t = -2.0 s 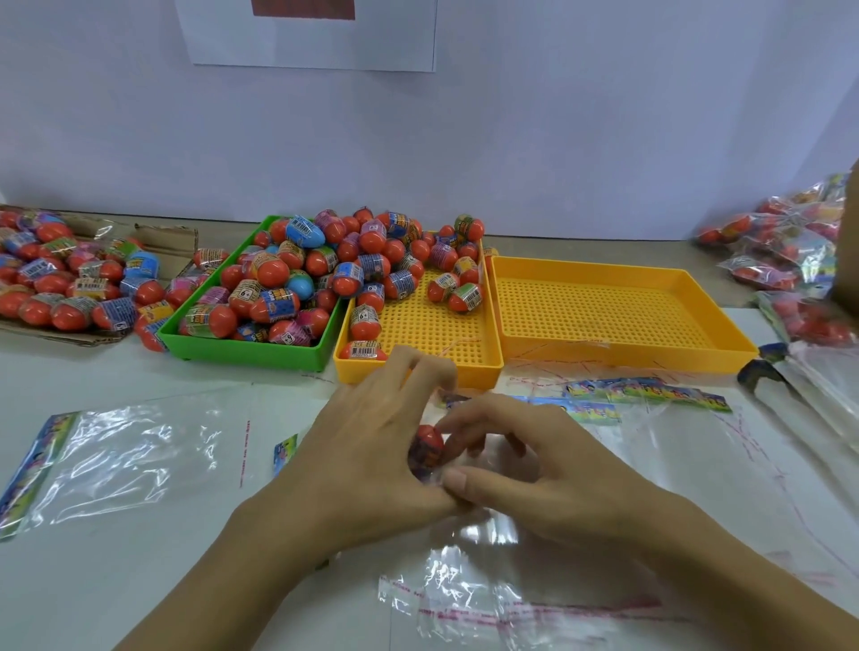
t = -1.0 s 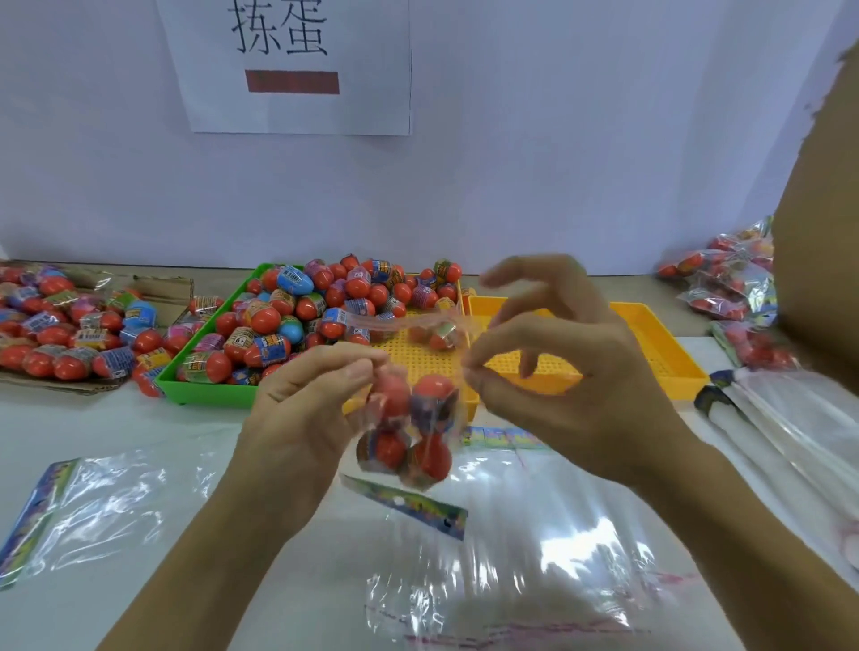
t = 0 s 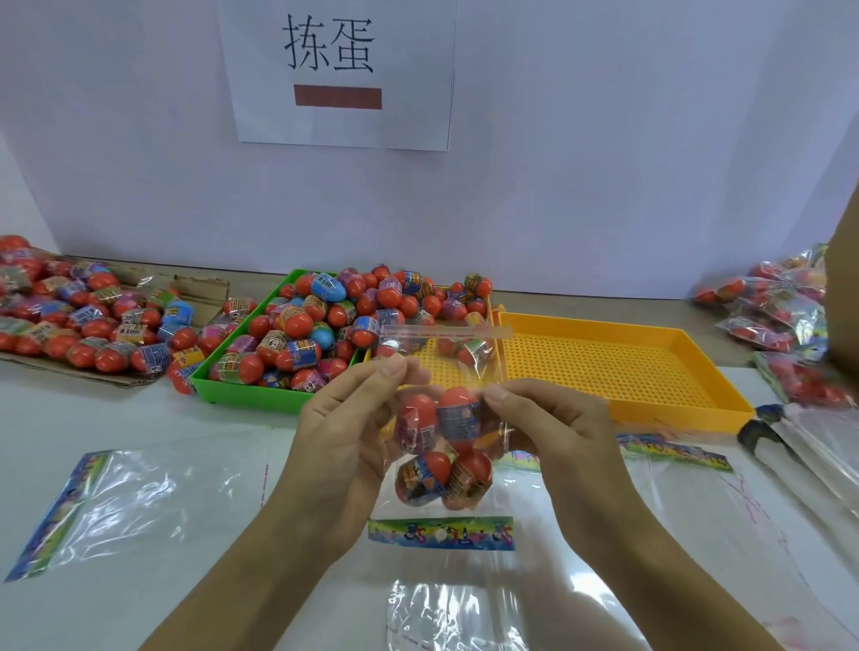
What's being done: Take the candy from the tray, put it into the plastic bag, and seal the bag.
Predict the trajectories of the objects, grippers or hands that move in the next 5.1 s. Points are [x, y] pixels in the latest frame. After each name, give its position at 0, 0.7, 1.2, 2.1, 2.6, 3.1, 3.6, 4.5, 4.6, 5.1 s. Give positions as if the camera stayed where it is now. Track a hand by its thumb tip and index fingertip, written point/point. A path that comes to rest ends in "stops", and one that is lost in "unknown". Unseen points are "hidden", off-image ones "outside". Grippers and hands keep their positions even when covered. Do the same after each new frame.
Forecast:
clear bag with four candy eggs: [443, 440] [444, 534] [447, 544] [418, 426] [422, 438] [427, 451] [424, 456] [428, 463] [428, 461] [443, 460]
clear bag with colorful header: [537, 570] [537, 570] [537, 570] [537, 570] [537, 570] [537, 570] [537, 570] [618, 557] [635, 549] [641, 562]
left hand: [399, 367]/[425, 364] [476, 431]/[494, 409] [484, 437]/[501, 419] [372, 361]/[390, 342] unknown
right hand: [488, 391]/[467, 406] [472, 423]/[474, 398] [497, 415]/[502, 427] [644, 331]/[650, 336] unknown

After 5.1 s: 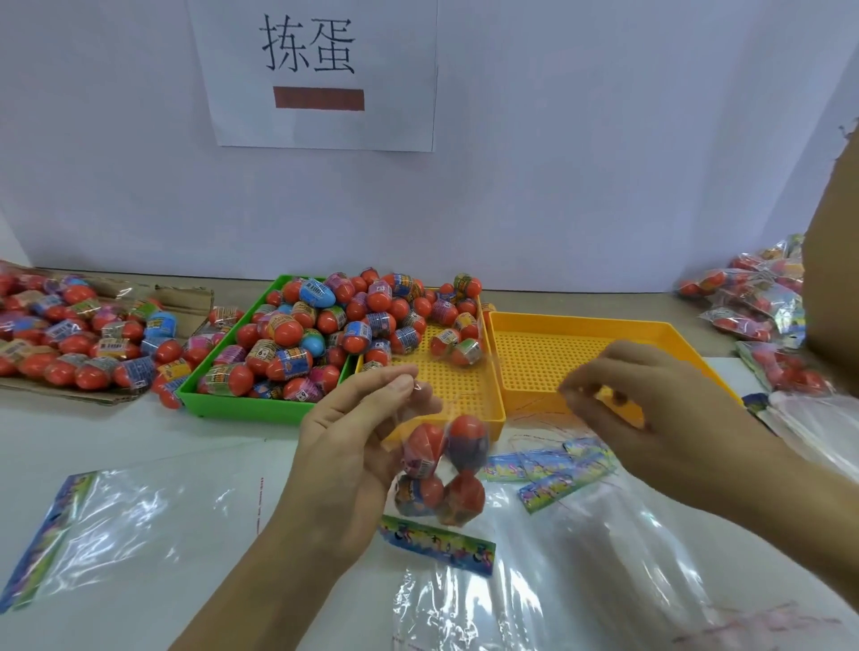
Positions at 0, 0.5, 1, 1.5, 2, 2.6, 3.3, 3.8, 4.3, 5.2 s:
clear bag with four candy eggs: [443, 466] [448, 459] [481, 468] [486, 484] [492, 495] [480, 513] [489, 469] [483, 425] [707, 166] hidden
left hand: [407, 391]/[422, 373] [403, 375]/[417, 364] [433, 402]/[457, 394] [445, 397]/[451, 380] [455, 417]/[450, 414] [425, 425]/[443, 445] [465, 432]/[435, 360] [443, 435]/[449, 368] [337, 359]/[386, 316] [516, 583]/[497, 531]
right hand: [555, 395]/[554, 406] [480, 405]/[468, 410] [520, 399]/[507, 415] [541, 409]/[520, 388] [545, 413]/[545, 411] [571, 422]/[537, 431] [514, 431]/[511, 416] [501, 437]/[487, 401] [724, 205]/[679, 185] [542, 374]/[535, 374]

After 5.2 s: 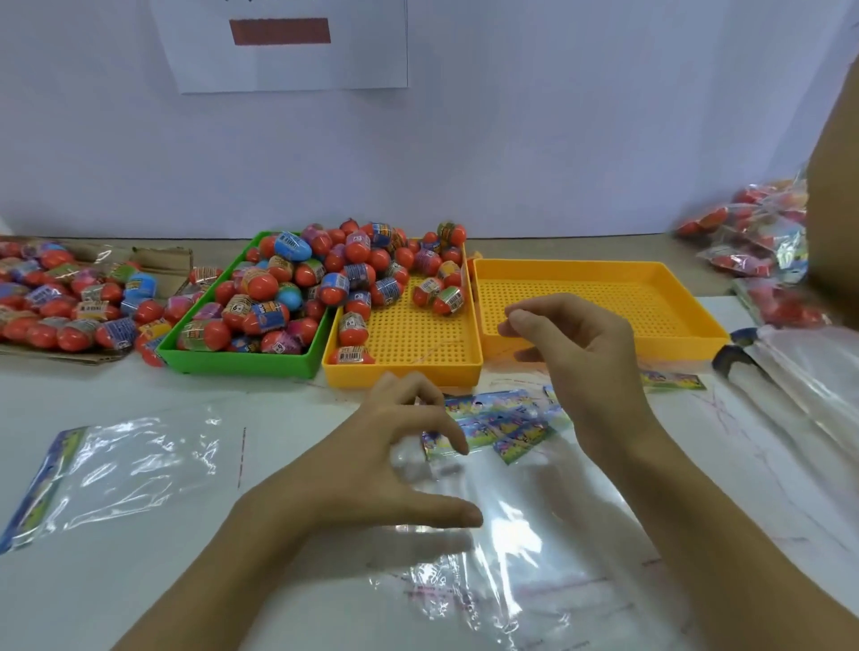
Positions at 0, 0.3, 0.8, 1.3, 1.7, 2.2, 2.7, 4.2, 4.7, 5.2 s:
clear bag with colorful header: [490, 503] [469, 506] [417, 350] [409, 429] [393, 424] [425, 434] [372, 454] [347, 414] [335, 409] [341, 405]
red candy egg with yellowish label: [428, 291] [428, 291] [428, 291] [428, 291] [428, 291] [428, 291] [428, 291] [421, 292] [382, 301] [369, 312]
red candy egg with yellowish label: [448, 301] [448, 301] [448, 301] [448, 301] [448, 301] [448, 301] [448, 301] [442, 297] [440, 279] [432, 294]
left hand: [482, 513]/[467, 468] [460, 486]/[447, 479] [399, 362]/[396, 396] [393, 342]/[403, 354] [385, 347]/[425, 325] [365, 313]/[437, 316] [425, 374]/[429, 330] [398, 391]/[367, 361] [370, 393]/[348, 350] [384, 395]/[362, 356]
right hand: [514, 314]/[504, 313] [525, 309]/[515, 309] [475, 326]/[443, 332] [444, 376]/[438, 381] [463, 353]/[446, 376] [448, 367]/[460, 403] [420, 400]/[419, 423] [413, 294]/[412, 264] [407, 280]/[406, 284] [371, 312]/[369, 266]

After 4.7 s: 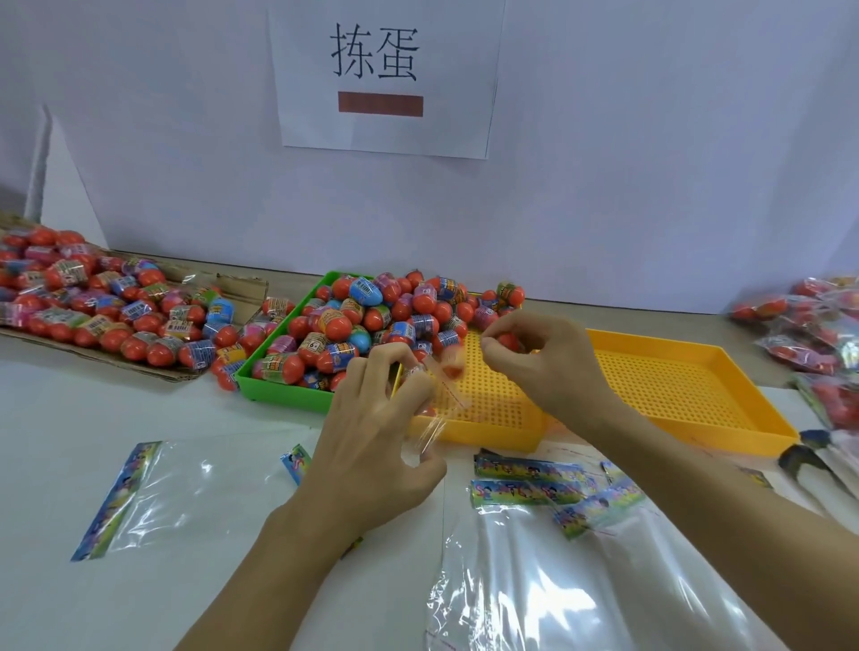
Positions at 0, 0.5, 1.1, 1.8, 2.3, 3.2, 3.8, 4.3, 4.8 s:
clear bag with colorful header: [389, 456] [398, 454] [393, 437] [385, 447] [403, 440] [460, 394] [458, 396] [448, 394] [447, 394]
red candy egg with yellowish label: [454, 358] [453, 373] hidden hidden hidden hidden [436, 433] [422, 427] [418, 418]
red candy egg with yellowish label: [510, 344] [496, 356] [483, 367] [442, 373] [414, 424] [446, 397] [469, 406] [469, 420] [466, 418]
left hand: [437, 449]/[426, 406] [453, 454]/[439, 413] [438, 413]/[404, 380] [435, 429]/[424, 398] [467, 441]/[410, 385] [478, 422]/[473, 386] [447, 372]/[462, 365] [462, 393]/[434, 340] [405, 357]/[431, 354]
right hand: [480, 342]/[480, 347] [459, 375]/[457, 330] [472, 373]/[463, 339] [435, 372]/[434, 353] [402, 425]/[413, 367] [445, 382]/[450, 373] [475, 356]/[453, 379] [479, 360]/[477, 375] [494, 365]/[482, 359]

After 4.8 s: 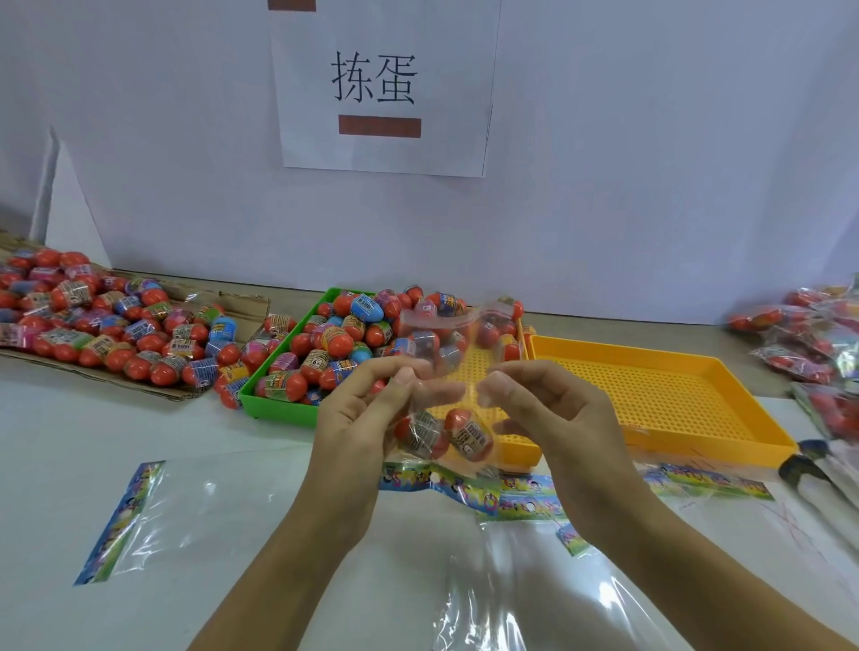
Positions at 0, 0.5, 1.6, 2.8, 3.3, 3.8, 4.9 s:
clear bag with colorful header: [450, 409] [448, 433] [420, 471] [379, 465] [368, 468] [384, 487] [398, 477]
red candy egg with yellowish label: [421, 434] [419, 463] hidden hidden hidden hidden hidden
red candy egg with yellowish label: [468, 434] [447, 461] [429, 484] hidden hidden hidden hidden
red candy egg with blue label: hidden hidden hidden [401, 352] [435, 329] [472, 346] [454, 387]
red candy egg with blue label: hidden hidden hidden [422, 343] [433, 351] [446, 362] [419, 459]
left hand: [408, 373]/[433, 370] [410, 380]/[427, 331] [407, 398]/[414, 419] [451, 429]/[409, 402] [422, 450]/[411, 402] [450, 470]/[444, 439] [455, 472]/[437, 428]
right hand: [496, 381]/[483, 375] [468, 410]/[467, 424] [448, 470]/[449, 478] [431, 356]/[419, 320] [417, 341]/[429, 314] [466, 362]/[445, 337] [449, 411]/[441, 355]

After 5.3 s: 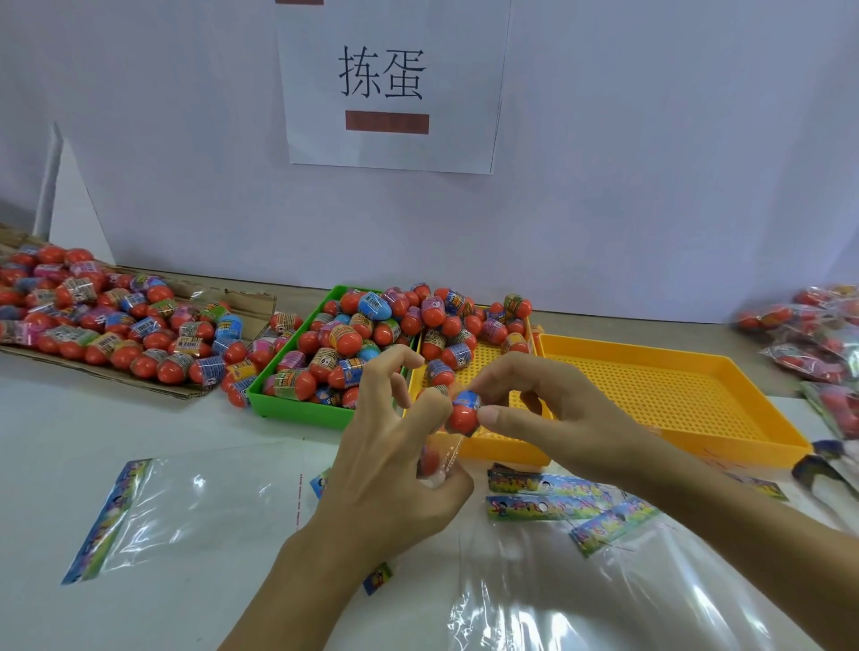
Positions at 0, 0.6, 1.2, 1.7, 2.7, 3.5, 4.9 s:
clear bag with colorful header: [409, 477] [447, 457] [508, 480] [533, 496] [497, 470] [499, 478] [513, 515]
red candy egg with yellowish label: hidden hidden [486, 513] [508, 534] [472, 514] [479, 536] [493, 572]
red candy egg with yellowish label: hidden hidden [526, 512] [558, 524] [523, 506] [534, 524] [544, 557]
red candy egg with blue label: [464, 412] [460, 417] [519, 422] [536, 450] [521, 447] [523, 456] [542, 486]
red candy egg with blue label: [428, 460] [452, 484] [486, 495] [514, 504] [478, 470] [486, 482] [503, 520]
left hand: [471, 460]/[453, 419] [467, 421]/[430, 395] [530, 467]/[515, 420] [533, 443]/[530, 431] [507, 429]/[495, 429] [465, 395]/[486, 385] [511, 428]/[516, 429]
right hand: [476, 412]/[466, 398] [442, 455]/[448, 404] [540, 412]/[505, 398] [545, 408]/[517, 432] [534, 417]/[521, 420] [550, 411]/[572, 417] [620, 403]/[621, 412]

